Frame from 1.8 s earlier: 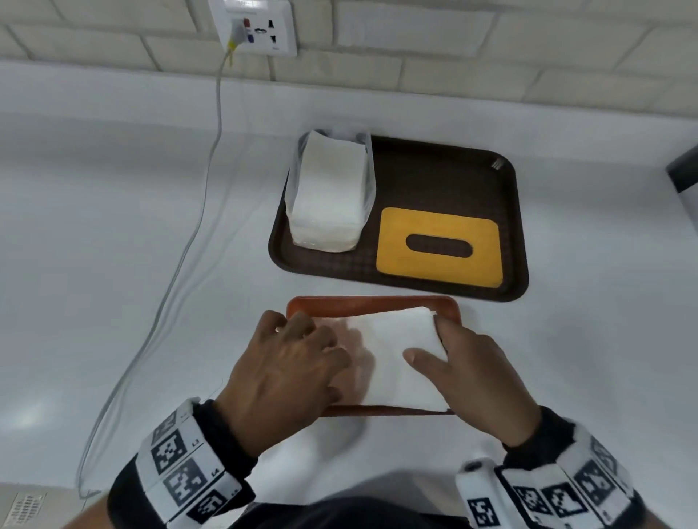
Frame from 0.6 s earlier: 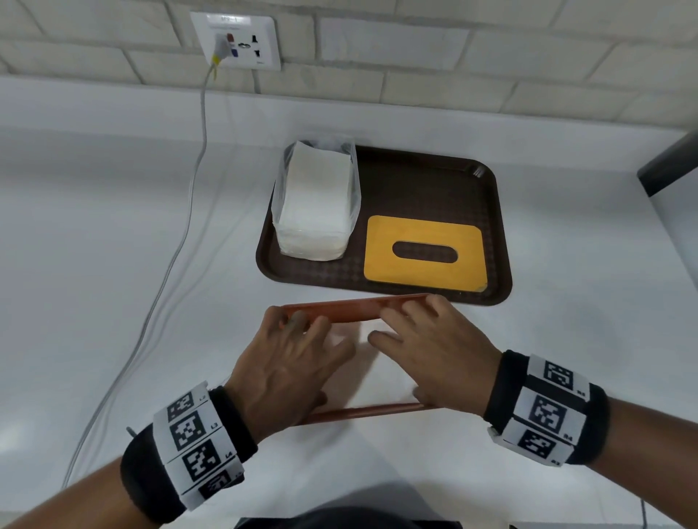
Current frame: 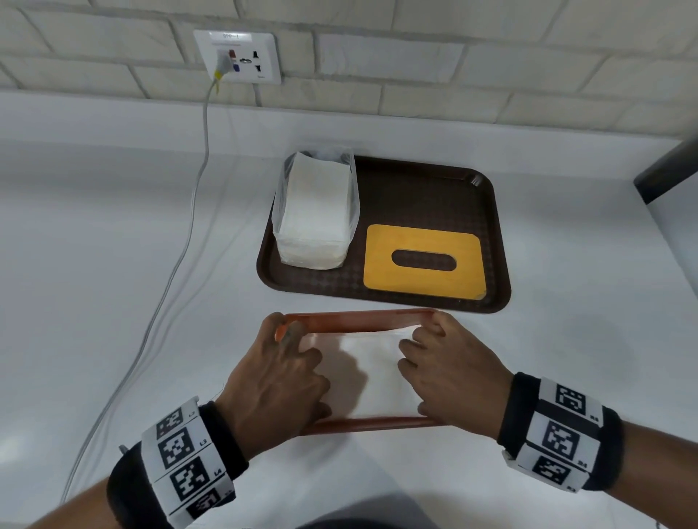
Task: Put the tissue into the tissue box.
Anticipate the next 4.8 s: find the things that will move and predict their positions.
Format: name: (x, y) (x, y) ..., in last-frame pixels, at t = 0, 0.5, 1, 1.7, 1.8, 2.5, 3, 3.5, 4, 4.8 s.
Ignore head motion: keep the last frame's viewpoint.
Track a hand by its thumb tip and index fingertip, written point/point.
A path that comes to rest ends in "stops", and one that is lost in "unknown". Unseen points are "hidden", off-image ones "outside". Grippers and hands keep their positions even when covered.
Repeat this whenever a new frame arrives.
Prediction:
white tissue stack: (316, 203) (316, 203) (316, 203) (322, 204) (322, 204) (323, 191) (286, 137) (324, 124) (331, 123) (393, 303)
left hand: (320, 411)/(297, 399) (317, 398)/(280, 404) (324, 178)/(326, 178) (315, 199)/(290, 203) (313, 197)/(292, 201) (316, 183)/(319, 171) (277, 138)/(289, 128) (257, 93)/(274, 96) (302, 86)/(310, 86) (322, 280)/(327, 276)
right hand: (421, 390)/(434, 376) (428, 396)/(458, 396) (345, 190)/(338, 195) (338, 212)/(346, 220) (341, 213)/(347, 220) (336, 201)/(342, 205) (315, 157)/(320, 134) (353, 134)/(354, 109) (359, 126)/(360, 121) (446, 268)/(435, 262)

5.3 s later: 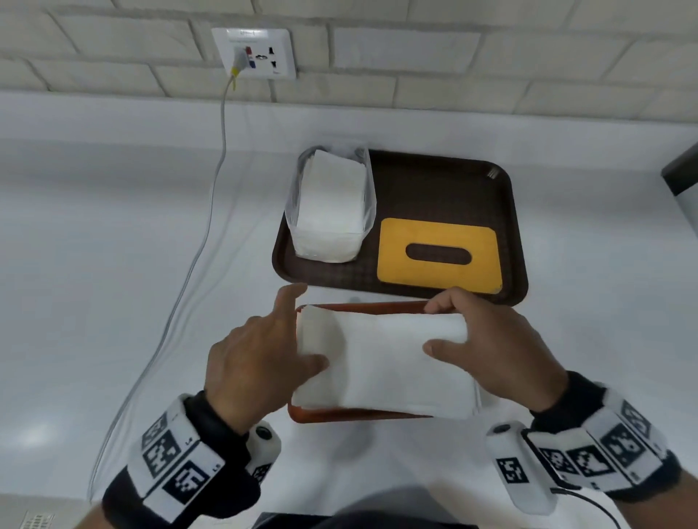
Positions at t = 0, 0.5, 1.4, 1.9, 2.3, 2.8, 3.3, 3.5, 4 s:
left hand: (332, 349)/(304, 283) (301, 393)/(312, 336) (336, 389)/(355, 347) (335, 399)/(377, 342) (323, 402)/(340, 385) (346, 374)/(322, 380) (365, 355)/(345, 354) (368, 296)/(357, 299) (334, 184)/(328, 193)
right hand: (421, 340)/(428, 310) (417, 333)/(414, 306) (444, 394)/(424, 377) (412, 383)/(410, 327) (424, 361)/(402, 319) (410, 349)/(403, 326) (423, 350)/(434, 367) (388, 305)/(397, 299) (367, 202)/(368, 203)

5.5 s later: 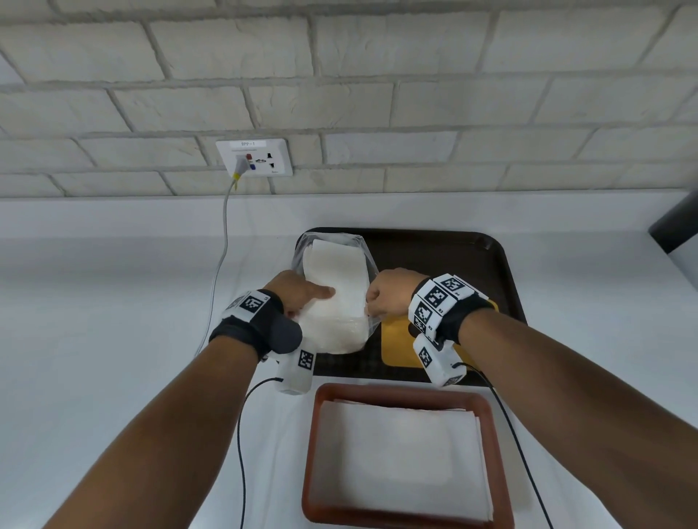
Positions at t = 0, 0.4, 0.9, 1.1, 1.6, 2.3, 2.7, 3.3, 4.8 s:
white tissue stack: (335, 289) (328, 284) (327, 250) (338, 229) (378, 266) (409, 357) (415, 370) (425, 389) (396, 453)
left hand: (335, 290)/(313, 300) (325, 263)/(313, 271) (309, 225)/(313, 233) (310, 211)/(315, 214) (322, 250)/(337, 243) (318, 329)/(321, 286) (348, 340)/(333, 292) (345, 353)/(339, 308) (346, 471)/(345, 428)
right hand: (370, 310)/(383, 315) (371, 293)/(369, 288) (376, 263)/(370, 270) (370, 212)/(355, 253) (411, 291)/(408, 273) (473, 353)/(465, 313) (490, 349)/(488, 304) (490, 369)/(487, 337) (459, 496)/(446, 449)

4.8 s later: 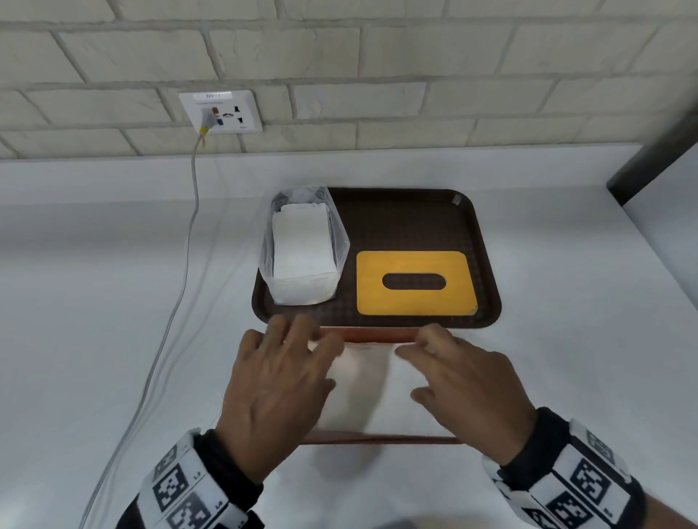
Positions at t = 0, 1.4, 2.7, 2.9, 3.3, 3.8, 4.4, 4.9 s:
white tissue stack: (302, 242) (302, 242) (302, 242) (302, 242) (302, 242) (301, 224) (308, 230) (307, 229)
left hand: (323, 401)/(321, 364) (318, 420)/(312, 410) (336, 330)/(336, 326) (308, 278)/(309, 250) (303, 294)/(301, 293) (330, 256)/(313, 258) (336, 251)/(308, 245) (343, 259)/(308, 235)
right hand: (425, 416)/(414, 378) (438, 431)/(431, 395) (389, 346)/(377, 337) (372, 284)/(359, 285) (335, 248)/(329, 261) (337, 236)/(324, 237) (349, 245)/(346, 249) (346, 250)/(345, 250)

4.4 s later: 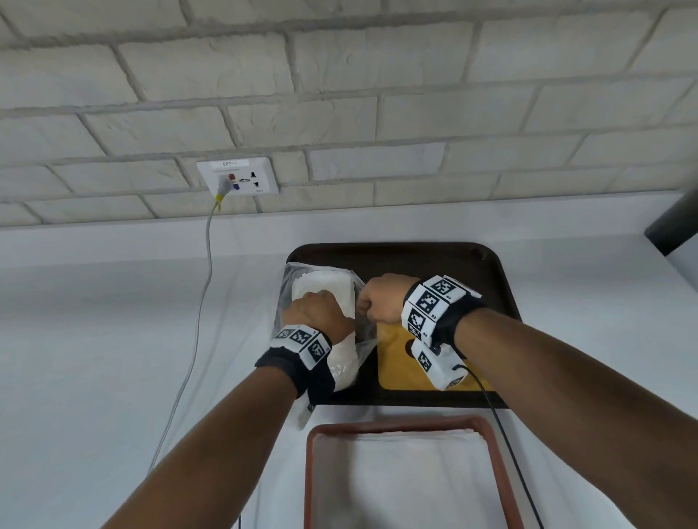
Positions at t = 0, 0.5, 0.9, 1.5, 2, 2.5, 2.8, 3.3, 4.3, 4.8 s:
white tissue stack: (325, 305) (325, 304) (326, 307) (329, 314) (323, 315) (327, 319) (314, 310) (309, 284) (363, 350) (352, 390)
left hand: (355, 314)/(324, 307) (362, 323)/(325, 296) (347, 313)/(323, 300) (327, 310)/(322, 312) (298, 304)/(299, 313) (304, 302)/(302, 298) (285, 289)/(280, 293) (291, 263)/(289, 272) (342, 324)/(338, 301) (328, 369)/(325, 329)
right hand: (368, 311)/(365, 313) (365, 315)/(363, 313) (368, 315)/(367, 315) (363, 314)/(363, 315) (360, 315)/(362, 313) (351, 294)/(348, 283) (351, 304)/(343, 297) (290, 252)/(299, 274) (409, 287)/(390, 291) (432, 443)/(417, 373)

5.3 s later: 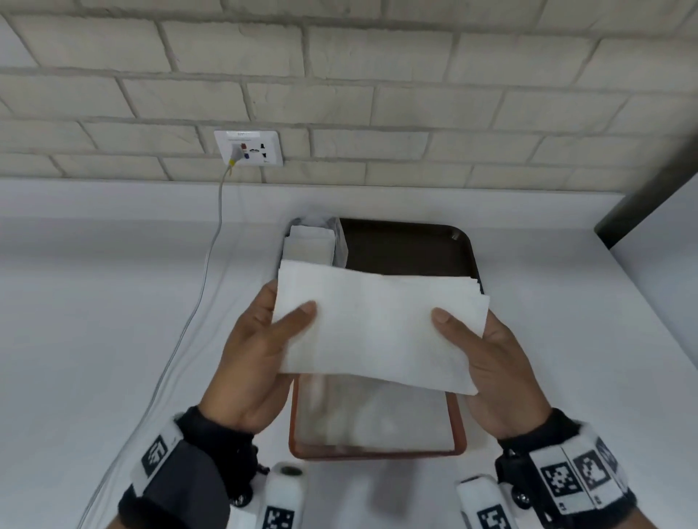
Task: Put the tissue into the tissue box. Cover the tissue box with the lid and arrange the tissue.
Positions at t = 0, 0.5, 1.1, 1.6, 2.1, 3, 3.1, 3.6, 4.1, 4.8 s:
white tissue stack: (381, 326) (379, 358) (379, 403) stops
yellow slotted lid: (389, 283) (389, 283) (389, 283) (389, 283) (389, 283) (389, 283) (416, 302) (413, 302) (409, 298) (397, 279)
left hand: (308, 307)/(314, 279) (329, 345)/(304, 293) (325, 388)/(309, 348) (295, 434)/(303, 406) (352, 437)/(331, 437) (358, 296)/(358, 305) (367, 281)/(365, 294) (373, 269)/(364, 296) (367, 273)/(351, 296) (329, 279)/(324, 267)
right hand: (440, 314)/(431, 289) (432, 336)/(426, 315) (431, 379)/(434, 362) (420, 393)/(421, 371) (424, 453)/(408, 422) (452, 304)/(456, 308) (454, 299)/(458, 308) (455, 307)/(461, 315) (442, 307)/(454, 314) (460, 281)/(454, 290)

